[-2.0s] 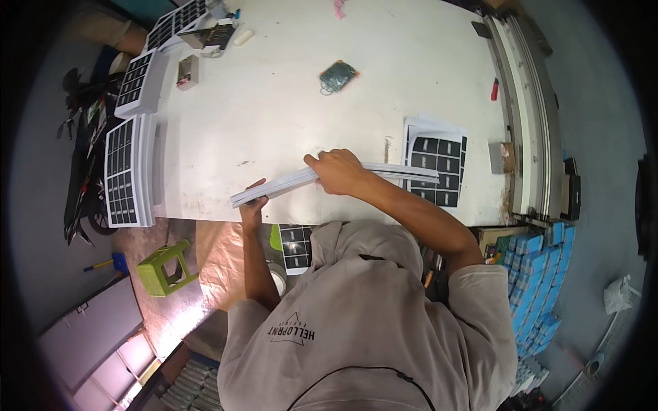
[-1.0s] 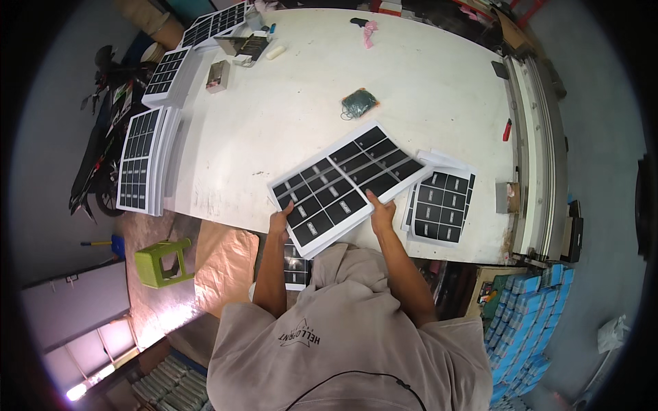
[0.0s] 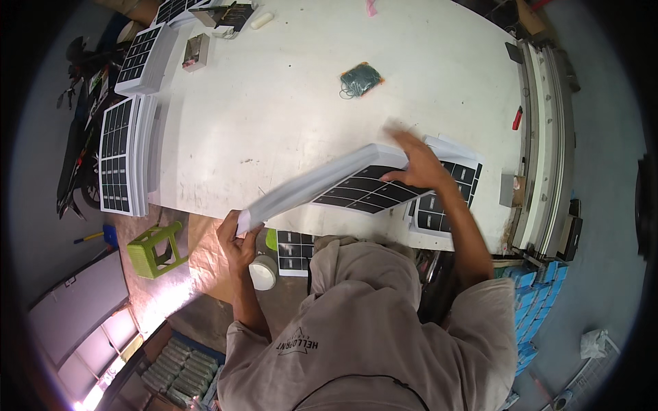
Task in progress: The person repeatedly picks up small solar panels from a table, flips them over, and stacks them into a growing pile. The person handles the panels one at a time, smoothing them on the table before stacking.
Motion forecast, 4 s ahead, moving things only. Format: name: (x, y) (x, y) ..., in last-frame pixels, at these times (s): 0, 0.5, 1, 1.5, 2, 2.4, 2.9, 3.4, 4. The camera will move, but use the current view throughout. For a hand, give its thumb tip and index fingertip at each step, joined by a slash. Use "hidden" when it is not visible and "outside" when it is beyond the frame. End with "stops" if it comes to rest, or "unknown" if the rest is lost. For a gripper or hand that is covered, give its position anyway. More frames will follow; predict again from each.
stack of printed sheets: (344, 183) (322, 178) (299, 190) (308, 179) (309, 181) (306, 181) (316, 180) (322, 177) (325, 185)
left hand: (261, 223)/(251, 214) (267, 209)/(256, 191) (248, 176)/(235, 167) (330, 203)/(307, 195) (323, 207)/(299, 200) (317, 210)/(292, 206) (317, 210)/(293, 204) (312, 207)/(289, 201) unknown
right hand: (384, 176)/(388, 131) (363, 184)/(370, 167) (336, 168)/(347, 152) (345, 160)/(356, 146) (341, 155)/(353, 141) (332, 162)/(348, 139) (411, 179)/(397, 175) (372, 203)/(381, 200) (376, 202)/(375, 200)

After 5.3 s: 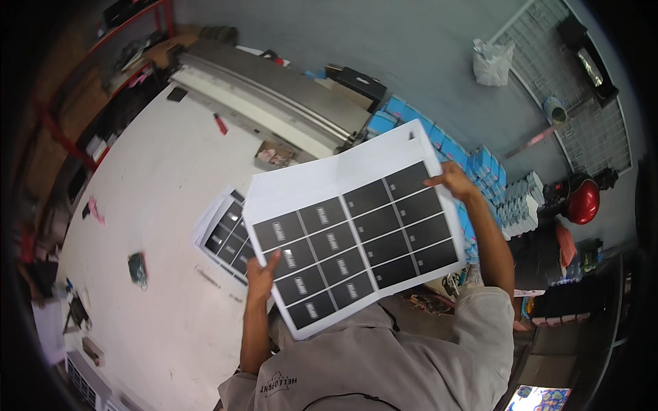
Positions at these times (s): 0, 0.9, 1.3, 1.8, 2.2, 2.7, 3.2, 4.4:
stack of printed sheets: (352, 234) (302, 210) (263, 195) stops
black grid printed sheet: hidden hidden (365, 215) (326, 39) (221, 93) (173, 168) (103, 291) (185, 249)
left hand: (278, 252)/(277, 248) (269, 236)/(272, 239) (212, 255)/(214, 246) (175, 193)/(179, 192) (171, 150)/(177, 154) (129, 218)/(131, 216) (88, 306)/(88, 304) (170, 274)/(172, 283)
right hand: (427, 185)/(424, 176) (366, 231)/(384, 245) (396, 225)/(417, 231) (362, 72)/(359, 85) (263, 95)/(281, 86) (365, 205)/(386, 218) (380, 202)/(401, 221) (155, 245)/(149, 222)

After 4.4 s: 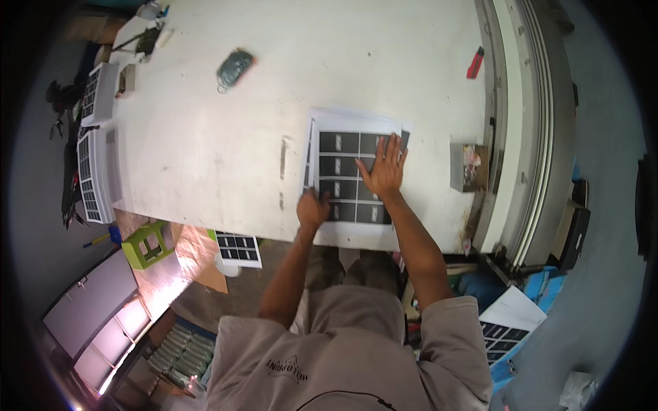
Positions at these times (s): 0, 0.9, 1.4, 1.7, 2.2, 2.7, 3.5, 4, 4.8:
black grid printed sheet: (358, 180) (347, 160) (357, 176) (413, 216) (413, 216) (413, 216) hidden hidden hidden
black grid printed sheet: hidden (469, 334) (490, 349) (572, 318) (561, 184) (494, 164) (339, 168) (362, 175) (381, 189)
black grid printed sheet: hidden hidden hidden (485, 346) (485, 346) (485, 346) (485, 353) (569, 339) (566, 201)
left hand: (327, 188)/(313, 190) (277, 199)/(259, 188) (320, 176)/(306, 160) (438, 172)/(430, 156) (496, 158)/(484, 154) (406, 129)/(402, 121) (311, 172)/(289, 163) (374, 173)/(358, 139) (503, 162)/(491, 157)
right hand: (359, 155)/(383, 133) (482, 360)/(465, 375) (480, 379)/(477, 387) (545, 354)/(540, 353) (539, 269)/(540, 272) (467, 350)/(449, 361) (475, 371)/(468, 383) (540, 378)/(533, 380) (551, 249)/(549, 250)

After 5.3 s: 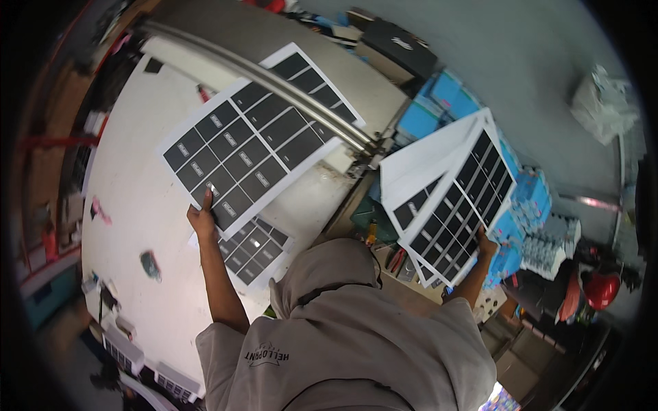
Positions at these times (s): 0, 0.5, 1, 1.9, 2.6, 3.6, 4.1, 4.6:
black grid printed sheet: (257, 139) (165, 281) (225, 230) (214, 238) (214, 238) (227, 226) hidden hidden
black grid printed sheet: (463, 206) (518, 166) (446, 20) (279, 96) (151, 270) (200, 264) (232, 245) (231, 243)
black grid printed sheet: hidden hidden (448, 211) (461, 210) (449, 211) stops
left hand: (211, 191)/(205, 186) (154, 314)/(148, 309) (231, 254)/(218, 265) (246, 149)/(249, 149) (139, 308)/(134, 302) (192, 282)/(195, 281) (236, 265)/(234, 267) (237, 268)/(226, 275)
right hand: (479, 224)/(492, 240) (546, 215)/(551, 213) (472, 68)/(471, 71) (480, 164)/(491, 178) (339, 204)/(339, 199) (251, 227)/(244, 214) (214, 234)/(205, 210) (254, 253)/(247, 229)

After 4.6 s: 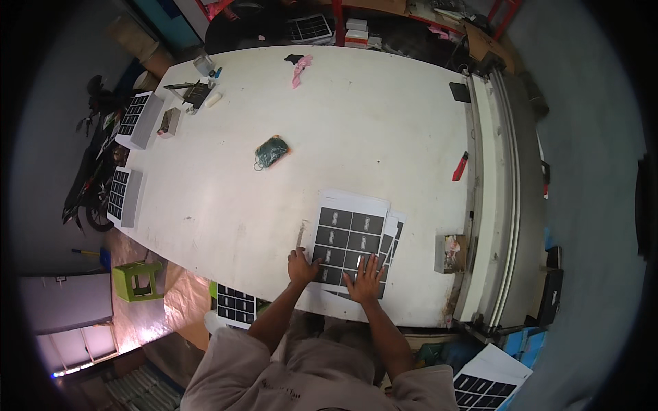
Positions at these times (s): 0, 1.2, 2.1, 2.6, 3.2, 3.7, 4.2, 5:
black grid printed sheet: (481, 396) (467, 397) outside (556, 273) (475, 262) (358, 245) (368, 255) (397, 262)
black grid printed sheet: hidden hidden hidden (466, 404) (456, 403) (456, 406) (554, 378) (488, 260)
left hand: (318, 262)/(302, 251) (288, 243)/(270, 246) (395, 254)/(385, 244) (484, 260)/(474, 255) (412, 241)/(408, 230) (309, 243)/(299, 222) (368, 261)/(338, 229) (440, 249)/(432, 245)
right hand: (346, 275)/(366, 258) (473, 397)/(473, 408) outside (540, 306)/(538, 306) outside outside outside (481, 405)/outside

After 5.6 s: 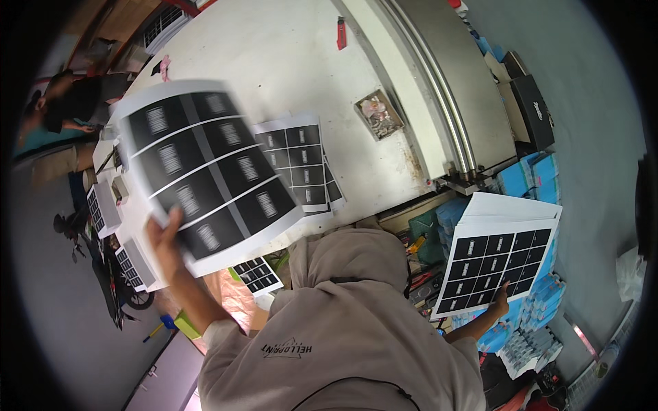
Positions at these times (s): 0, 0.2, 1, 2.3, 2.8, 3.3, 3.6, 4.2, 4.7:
black grid printed sheet: (206, 175) (279, 175) (291, 161) hidden hidden hidden hidden hidden hidden
black grid printed sheet: (499, 269) (505, 268) (500, 66) (289, 164) (295, 149) (295, 149) hidden hidden hidden
black grid printed sheet: hidden hidden (504, 265) (575, 229) (491, 75) (386, 103) (268, 136) (295, 166) (295, 159)
black grid printed sheet: hidden hidden hidden (492, 262) (492, 262) (500, 268) (497, 268) (572, 205) (476, 72)
left hand: (182, 208)/(178, 198) (262, 185)/(249, 185) (387, 113)/(367, 97) (276, 186)/(255, 189) (327, 151)/(301, 135) (324, 123)/(321, 122) (210, 181)/(205, 176) (298, 168)/(257, 168) (356, 135)/(332, 120)
right hand: (507, 282)/(499, 297) (505, 295)/(504, 311) (529, 118)/(525, 119) (578, 287)/(581, 303) (512, 113)/(512, 117) (510, 281)/(500, 301) (506, 281)/(500, 303) (592, 262)/(585, 272) (509, 123)/(508, 126)

